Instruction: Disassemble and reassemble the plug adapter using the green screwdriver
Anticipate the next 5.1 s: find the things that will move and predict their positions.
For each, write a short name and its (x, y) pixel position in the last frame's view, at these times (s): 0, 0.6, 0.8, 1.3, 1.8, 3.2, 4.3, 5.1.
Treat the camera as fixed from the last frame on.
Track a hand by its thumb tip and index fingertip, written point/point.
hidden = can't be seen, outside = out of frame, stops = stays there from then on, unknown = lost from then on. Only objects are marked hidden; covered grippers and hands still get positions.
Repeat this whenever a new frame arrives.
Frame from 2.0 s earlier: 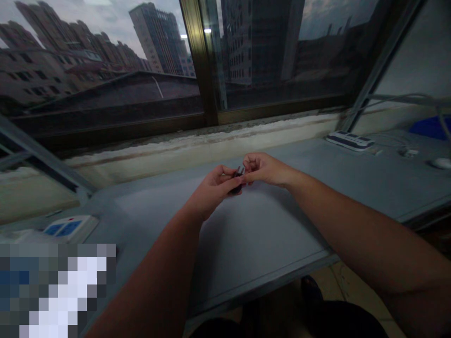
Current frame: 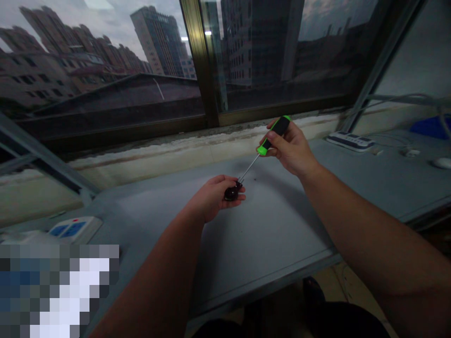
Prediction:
black plug adapter body: (232, 192) (231, 192) (231, 192) (232, 193) (235, 197) (236, 201) stops
green and black screwdriver: (268, 142) (268, 142) (268, 143) (265, 145) (266, 146) (261, 152) (259, 158) (262, 160)
left hand: (236, 182)/(238, 182) (237, 182)/(237, 181) (235, 182)/(236, 181) (236, 183)/(236, 183) (240, 187)/(241, 187) (241, 192)/(245, 193) (244, 194)/(247, 197) (246, 194)/(247, 197)
right hand: (267, 134)/(268, 127) (266, 135)/(266, 127) (265, 136)/(266, 126) (262, 140)/(262, 124) (262, 144)/(272, 113) (257, 152)/(265, 119) (274, 134)/(268, 130) (272, 137)/(281, 132)

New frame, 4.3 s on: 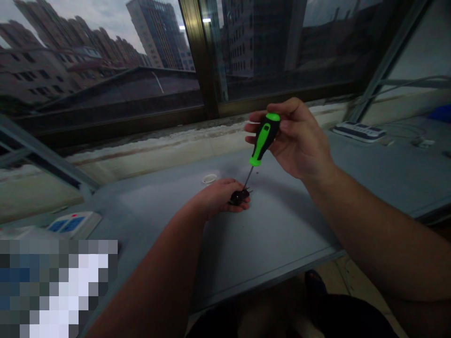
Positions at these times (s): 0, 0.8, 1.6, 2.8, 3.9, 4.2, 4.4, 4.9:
green and black screwdriver: (261, 147) (264, 150) (271, 152) (258, 147) (258, 149) (262, 150) (259, 149) (263, 150)
right hand: (279, 119)/(271, 116) (276, 122)/(286, 118) (272, 120)/(280, 124) (269, 124)/(269, 112) (269, 125)/(280, 121) (272, 123)/(285, 120) (274, 122)/(278, 120) (277, 116)/(278, 117)

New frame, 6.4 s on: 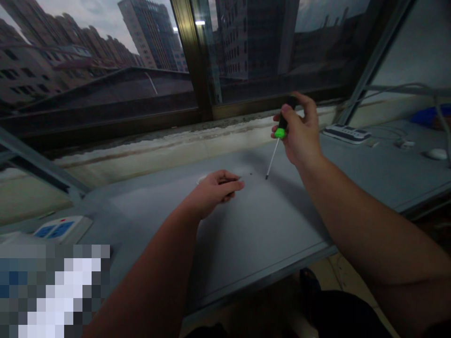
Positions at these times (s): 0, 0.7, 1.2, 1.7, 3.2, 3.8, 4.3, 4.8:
black plug adapter body: (229, 187) (197, 168) (197, 160) (213, 167) (233, 190) (192, 164) (214, 173) (224, 178)
green and black screwdriver: (282, 129) (270, 171) (259, 165) stops
white bulb socket: (202, 178) (202, 178) (202, 178) (202, 178) (202, 178) (203, 185) (230, 171) (230, 161)
left hand: (243, 185)/(237, 181) (191, 157)/(195, 162) (191, 156)/(181, 156) (221, 173)/(212, 162) (238, 182)/(234, 180) (188, 160)/(183, 158) (215, 167)/(211, 164) (227, 174)/(223, 170)
right hand: (278, 108)/(288, 98) (259, 164)/(258, 157) (250, 174)/(249, 171) (249, 164)/(248, 166) (233, 184)/(231, 183) (212, 195)/(207, 187) (234, 174)/(235, 176) (232, 165)/(236, 162)

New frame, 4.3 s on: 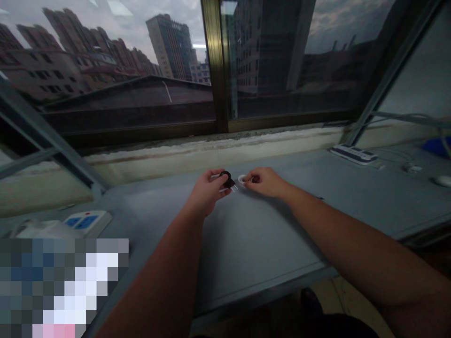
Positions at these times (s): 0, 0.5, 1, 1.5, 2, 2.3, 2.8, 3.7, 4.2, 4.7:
black plug adapter body: (227, 180) (236, 186) (239, 184) (241, 185) (240, 186) (240, 185) (240, 185) (239, 183) (233, 186) (230, 190)
left hand: (228, 175)/(225, 172) (240, 182)/(235, 178) (242, 189)/(239, 178) (243, 188)/(240, 181) (243, 188)/(240, 181) (243, 188)/(241, 181) (243, 186)/(239, 181) (239, 174)/(238, 169) (232, 164)/(239, 168) (236, 172)/(232, 173)
right hand: (244, 183)/(245, 184) (246, 174)/(248, 172) (248, 175)/(242, 168) (246, 178)/(242, 170) (246, 182)/(241, 171) (247, 181)/(242, 171) (248, 181)/(243, 171) (248, 182)/(243, 165) (239, 190)/(240, 170) (237, 187)/(237, 172)

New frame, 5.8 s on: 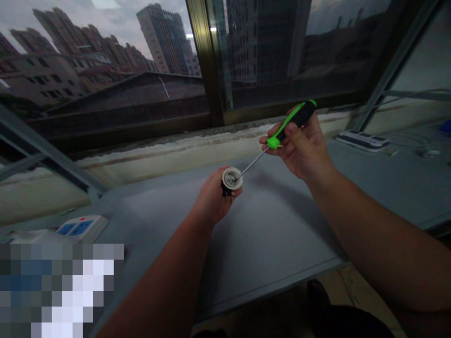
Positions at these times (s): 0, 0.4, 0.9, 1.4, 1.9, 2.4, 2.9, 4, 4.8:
green and black screwdriver: (281, 135) (284, 134) (282, 137) (285, 137) (282, 140) (278, 145) (277, 147) hidden (288, 161)
left hand: (231, 166)/(230, 176) (232, 164)/(231, 174) (232, 164)/(231, 174) (230, 164)/(230, 173) (230, 165)/(231, 174) (231, 166)/(232, 178) (236, 171)/(234, 179) (226, 166)/(226, 173) (239, 171)/(238, 179)
right hand: (287, 125)/(289, 117) (285, 127)/(288, 113) (280, 136)/(292, 119) (281, 140)/(298, 119) (273, 147)/(294, 122) (267, 156)/(284, 126) (265, 168)/(299, 110) unknown

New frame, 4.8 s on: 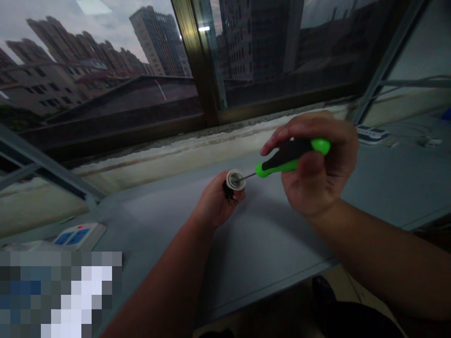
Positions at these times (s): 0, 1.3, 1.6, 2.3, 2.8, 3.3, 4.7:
black plug adapter body: (228, 191) (217, 189) (209, 187) stops
green and black screwdriver: (280, 161) (260, 150) (251, 165) (248, 175) (251, 173) stops
white bulb socket: (235, 180) (223, 178) (214, 178) stops
left hand: (235, 172)/(234, 180) (222, 172)/(220, 177) (212, 171)/(211, 173) (215, 172)/(213, 175) stops
right hand: (267, 168)/(268, 124) (265, 148)/(261, 143) (257, 158)/(262, 171) (247, 174)/(247, 175) (246, 169)/(252, 172) (249, 169)/(254, 177) (251, 183)/(254, 172)

